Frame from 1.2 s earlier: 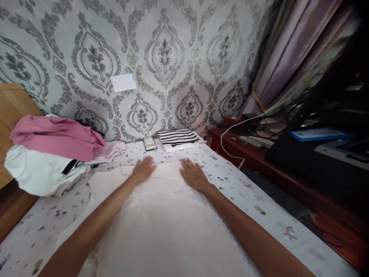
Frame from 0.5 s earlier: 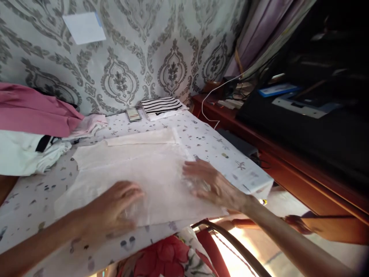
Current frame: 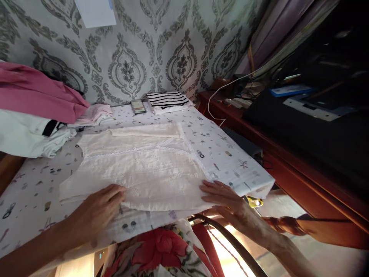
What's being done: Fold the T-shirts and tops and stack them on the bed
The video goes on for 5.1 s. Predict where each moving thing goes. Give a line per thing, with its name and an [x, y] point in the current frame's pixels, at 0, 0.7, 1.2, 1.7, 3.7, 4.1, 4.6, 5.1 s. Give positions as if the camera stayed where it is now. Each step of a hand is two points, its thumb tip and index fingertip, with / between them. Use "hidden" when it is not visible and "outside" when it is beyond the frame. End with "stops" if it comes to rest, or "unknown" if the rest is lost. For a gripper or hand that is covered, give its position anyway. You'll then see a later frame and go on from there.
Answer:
cream lace-trimmed top: [138, 169] [145, 157] [136, 157] [130, 154] [133, 155] stops
right hand: [212, 206]/[200, 197] [195, 158]/[198, 144] [194, 151]/[192, 139] [185, 151]/[185, 139] [181, 154]/[181, 141] [183, 153]/[182, 136] [155, 164]/[151, 151] [165, 165]/[162, 146]

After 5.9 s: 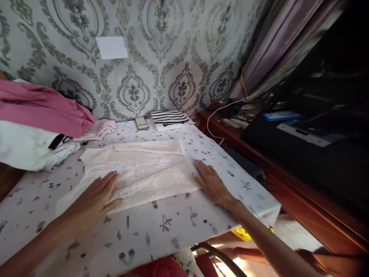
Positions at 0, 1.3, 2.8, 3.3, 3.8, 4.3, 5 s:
cream lace-trimmed top: [138, 171] [138, 171] [143, 170] [153, 169] [155, 169] [150, 176] [150, 176]
left hand: [117, 201]/[119, 174] [156, 146]/[156, 143] [89, 152]/[84, 152] [125, 137]/[123, 133] [125, 141]/[125, 142] [139, 185]/[131, 164] [148, 234]/[151, 197]

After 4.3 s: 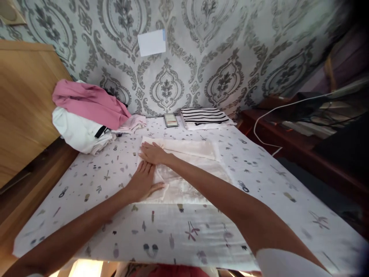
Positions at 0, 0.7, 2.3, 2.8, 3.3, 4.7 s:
cream lace-trimmed top: [180, 178] [180, 178] [196, 175] [206, 173] [211, 175] [205, 174]
left hand: [165, 184]/[159, 161] [173, 237]/[178, 200] [197, 160]/[191, 146] [226, 164]/[214, 149] [232, 166]/[219, 151] [187, 145]/[188, 144]
right hand: [139, 153]/[139, 149] [141, 136]/[141, 133] unknown

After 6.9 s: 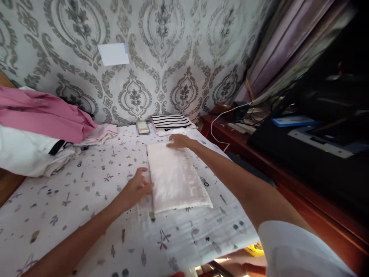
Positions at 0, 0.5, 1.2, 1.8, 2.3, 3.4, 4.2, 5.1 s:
cream lace-trimmed top: [174, 175] [154, 175] [156, 174] [154, 173] [156, 174] [161, 165] [169, 175] [168, 175]
left hand: [154, 184]/[150, 172] [128, 164]/[133, 155] [145, 174]/[136, 159] [121, 167]/[117, 159] [125, 170]/[120, 167] [138, 169]/[137, 159] [176, 159]/[178, 151] [150, 181]/[149, 181]
right hand: [168, 145]/[169, 141] [183, 157]/[187, 158] [161, 154]/[163, 147] [178, 145]/[177, 144] [168, 151]/[168, 147] [188, 159]/[184, 154] [163, 200]/[156, 181] [153, 153]/[150, 147]

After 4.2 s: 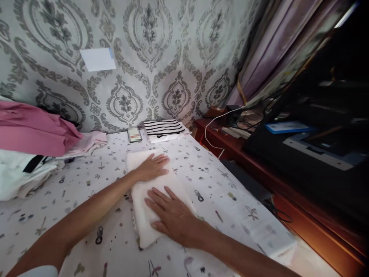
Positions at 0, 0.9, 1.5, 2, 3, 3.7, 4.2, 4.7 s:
cream lace-trimmed top: [159, 191] [157, 191] [163, 182] [168, 121] [165, 125] stops
light pink cartoon T-shirt: [91, 143] [91, 143] [91, 143] [91, 143] [91, 143] [91, 143] [88, 137] [95, 190]
left hand: [167, 170]/[170, 161] [134, 204]/[136, 200] [138, 181]/[139, 176] [150, 114]/[147, 112] [162, 128]/[159, 124] [97, 142]/[96, 138] [82, 128]/[83, 132] [128, 213]/[127, 211]
right hand: [151, 222]/[145, 198] [143, 164]/[141, 156] [180, 150]/[176, 150] unknown

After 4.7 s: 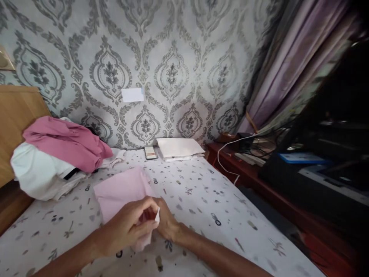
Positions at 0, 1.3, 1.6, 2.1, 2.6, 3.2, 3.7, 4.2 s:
light pink cartoon T-shirt: [124, 199] [156, 216] [155, 216] [148, 222] [141, 197] [167, 251] [165, 236] [166, 217]
left hand: [157, 220]/[155, 220] [121, 180]/[121, 181] [120, 211]/[127, 195] [101, 190]/[98, 194] [86, 180]/[83, 180] [125, 218]/[125, 216] [86, 184]/[85, 185] [110, 167]/[108, 164]
right hand: [141, 213]/[145, 216] [201, 213]/[203, 213] [191, 211]/[192, 193] [172, 190]/[177, 195] [182, 177]/[182, 177] [166, 206]/[166, 193] [183, 180]/[186, 183] [181, 150]/[181, 144]

